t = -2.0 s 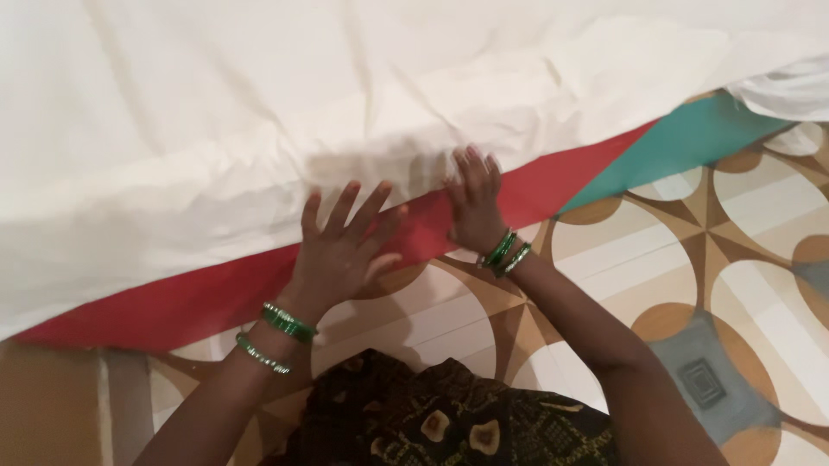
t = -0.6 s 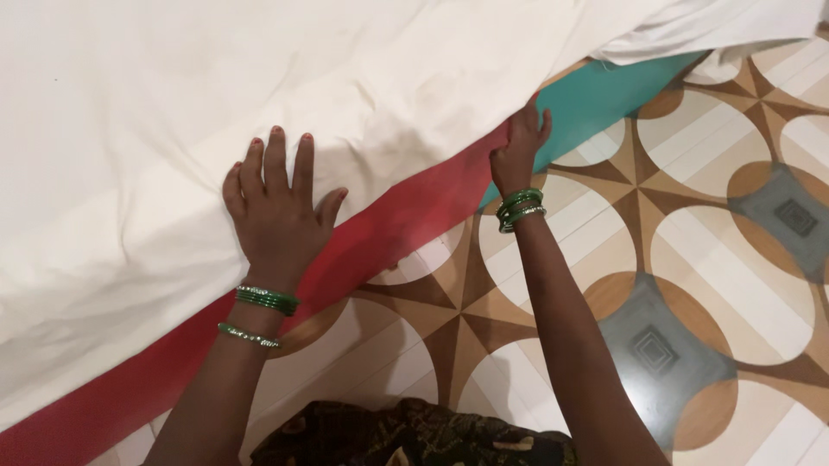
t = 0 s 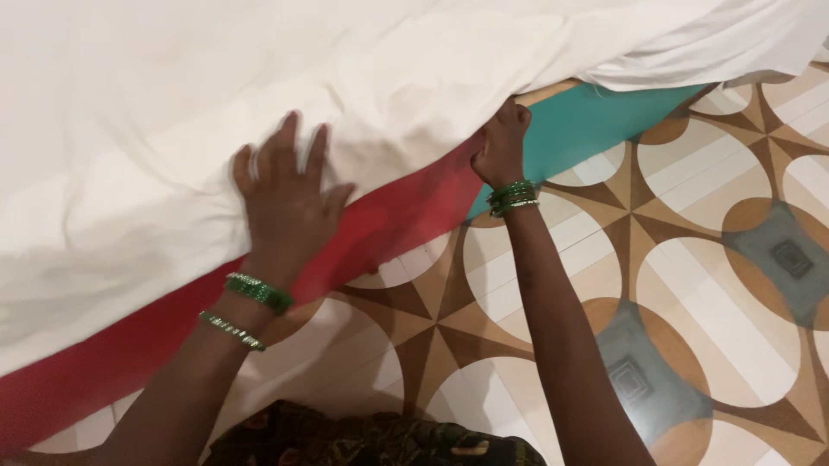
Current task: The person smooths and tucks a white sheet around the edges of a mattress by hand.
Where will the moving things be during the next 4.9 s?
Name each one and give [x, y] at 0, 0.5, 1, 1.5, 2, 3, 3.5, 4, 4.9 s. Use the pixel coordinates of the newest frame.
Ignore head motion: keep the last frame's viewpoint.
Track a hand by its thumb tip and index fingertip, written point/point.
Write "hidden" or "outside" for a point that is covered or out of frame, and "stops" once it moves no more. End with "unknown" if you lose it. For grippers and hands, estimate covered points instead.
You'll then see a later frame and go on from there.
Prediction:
white bed sheet: [266, 123] [303, 109] [296, 109] [305, 96] [281, 114] [268, 122] [243, 133] [237, 144] [212, 141]
left hand: [350, 187]/[320, 130] [427, 142]/[434, 96] [450, 78]/[437, 80] [456, 53]/[435, 86] [461, 111]/[462, 96] [440, 154]/[466, 116] [364, 188]/[380, 149] [365, 213]/[378, 175] [310, 220]/[325, 196]
right hand: [483, 141]/[472, 111] [468, 147]/[464, 114] [478, 150]/[464, 118] [482, 146]/[470, 119] [456, 100]/[454, 75] [483, 138]/[525, 95] [466, 117]/[461, 119] [450, 120]/[458, 134] [381, 151]/[385, 157]

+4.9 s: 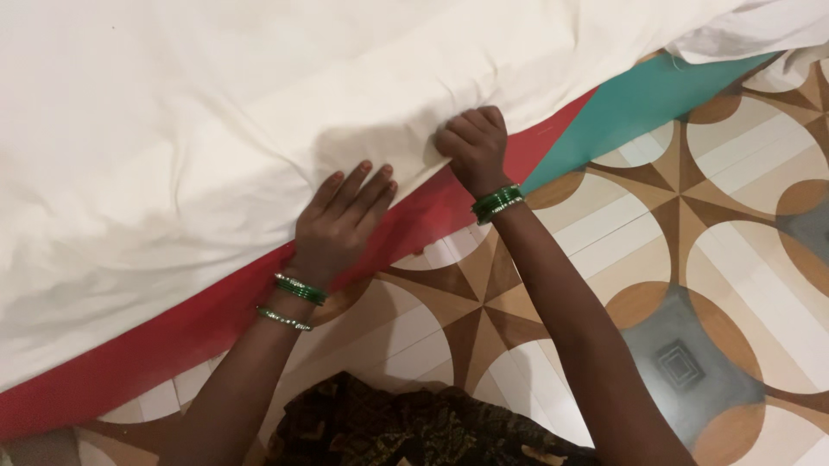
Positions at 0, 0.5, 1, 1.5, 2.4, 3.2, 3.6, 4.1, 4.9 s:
white bed sheet: [278, 123] [242, 128] [192, 143] [201, 146] [152, 173] [116, 192] [117, 191] [158, 177] [213, 150]
left hand: [373, 207]/[389, 182] [348, 229]/[368, 199] [215, 276]/[232, 241] [221, 280]/[237, 259] [130, 335]/[138, 313] [48, 368]/[27, 351] [42, 389]/[34, 373] [97, 370]/[87, 354] [158, 322]/[170, 298]
right hand: [441, 137]/[446, 144] [430, 165]/[431, 175] [371, 246]/[347, 225] [383, 234]/[353, 228] [332, 282]/[308, 258] [322, 285]/[277, 277] [325, 281]/[292, 279] [348, 275]/[301, 268] [412, 250]/[363, 225]

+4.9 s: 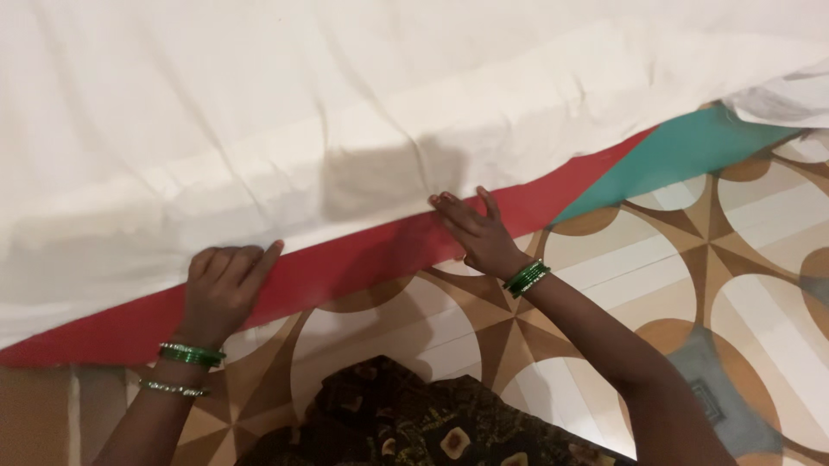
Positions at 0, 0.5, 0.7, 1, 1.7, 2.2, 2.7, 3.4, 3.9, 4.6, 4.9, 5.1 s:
white bed sheet: [330, 123] [322, 121] [328, 123] [336, 119] [337, 106] [352, 84] [376, 95] [359, 95] [386, 87] [373, 88] [387, 89] [408, 87]
left hand: [261, 264]/[278, 243] [334, 239]/[358, 214] [346, 225]/[368, 204] [362, 226]/[380, 211] [396, 216]/[417, 184] [405, 220]/[431, 190] [425, 198]/[450, 167] [421, 212]/[446, 179] [456, 189]/[465, 176] [447, 201]/[456, 181] [438, 196]/[444, 179] [447, 195]/[451, 177]
right hand: [473, 237]/[436, 208] [491, 206]/[464, 193] [497, 211]/[477, 200] [505, 218]/[483, 194] [512, 208]/[498, 185] [526, 207]/[502, 171] [543, 184]/[538, 135] [532, 181]/[529, 134] [531, 183]/[536, 130] [528, 183]/[529, 135] [543, 199]/[528, 145] [575, 194]/[564, 138]

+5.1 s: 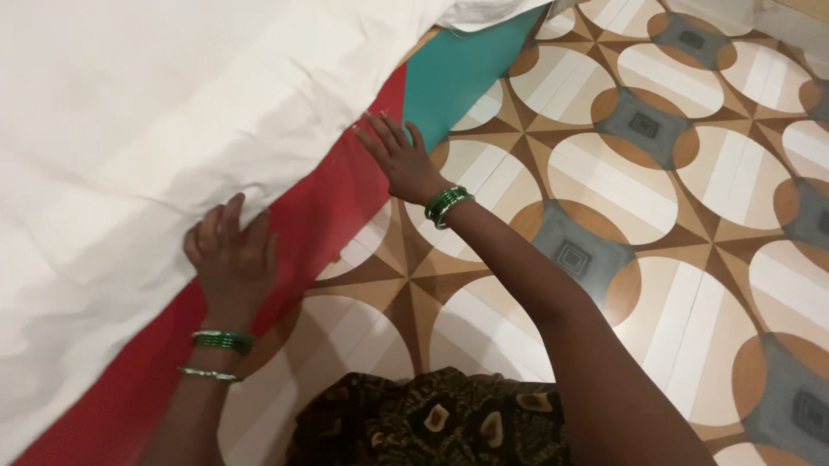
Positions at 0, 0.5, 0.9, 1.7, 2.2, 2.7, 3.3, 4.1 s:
white bed sheet: [168, 149] [224, 115] [231, 95] [282, 71] [274, 48] [205, 66] [166, 111] [142, 111]
left hand: [270, 231]/[262, 213] [325, 124]/[317, 101] [314, 101]/[281, 66] [330, 92]/[303, 66] [317, 90]/[287, 66] [331, 106]/[286, 58] [316, 108]/[306, 73] [294, 120]/[292, 101]
right hand: [398, 168]/[357, 127] [410, 144]/[367, 104] [407, 146]/[375, 108] [436, 95]/[406, 59] [452, 110]/[478, 46] [440, 173]/[422, 112] [365, 178]/[326, 124] [361, 142]/[340, 103]

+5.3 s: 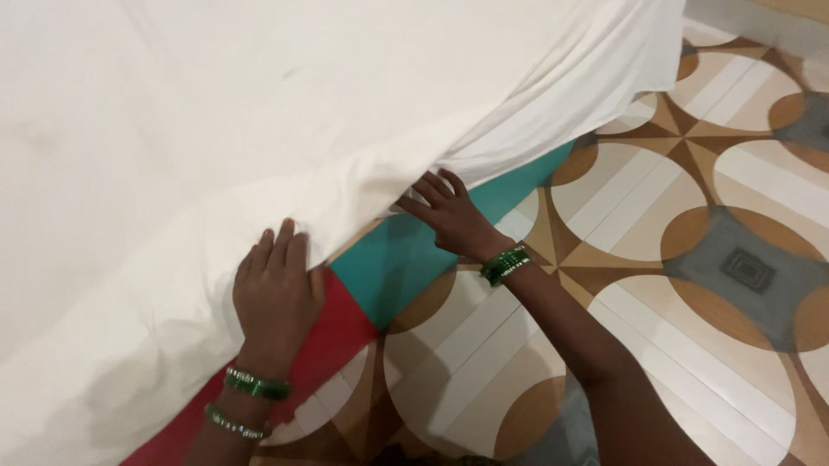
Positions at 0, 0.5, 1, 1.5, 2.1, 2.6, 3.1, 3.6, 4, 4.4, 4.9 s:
white bed sheet: [246, 149] [238, 177] [224, 206] [216, 201] [214, 202] [218, 197] [215, 197] [206, 201] [193, 201] [183, 209] [167, 219]
left hand: [312, 263]/[301, 237] [307, 238]/[301, 222] [298, 218]/[293, 206] [360, 205]/[340, 159] [317, 147]/[324, 133] [316, 131]/[321, 124] [310, 129]/[319, 117] [313, 129]/[321, 114] [313, 131]/[317, 112] [315, 143]/[321, 110] [319, 164]/[330, 125]
right hand: [441, 218]/[400, 200] [438, 211]/[399, 188] [434, 198]/[401, 146] [442, 197]/[405, 152] [435, 224]/[391, 164] [425, 217]/[398, 160] [411, 187]/[395, 137] [403, 168]/[385, 116] [391, 180]/[365, 138] [348, 160]/[340, 141] [348, 138]/[347, 118]

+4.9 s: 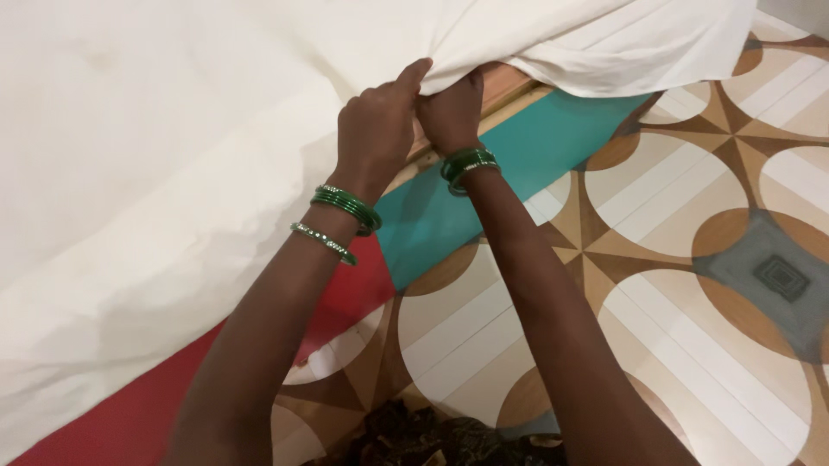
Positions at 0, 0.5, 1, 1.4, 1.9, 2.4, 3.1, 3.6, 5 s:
white bed sheet: [240, 142] [240, 139] [246, 134] [248, 134] [259, 136] [249, 141] [241, 149] [230, 160] [216, 162]
left hand: [405, 99]/[424, 58] [407, 95]/[407, 64] [383, 164]/[405, 129] [360, 164]/[366, 151] [362, 218]/[375, 203] [345, 237]/[359, 216] [292, 249]/[298, 231] [293, 267]/[304, 251] [243, 289]/[263, 262]
right hand: [420, 89]/[422, 67] [478, 70]/[479, 41] [466, 99]/[458, 58] [514, 114]/[494, 63] [531, 177]/[502, 144] [522, 184]/[483, 157] [483, 187]/[448, 165] [486, 184]/[452, 167] [441, 213]/[388, 192]

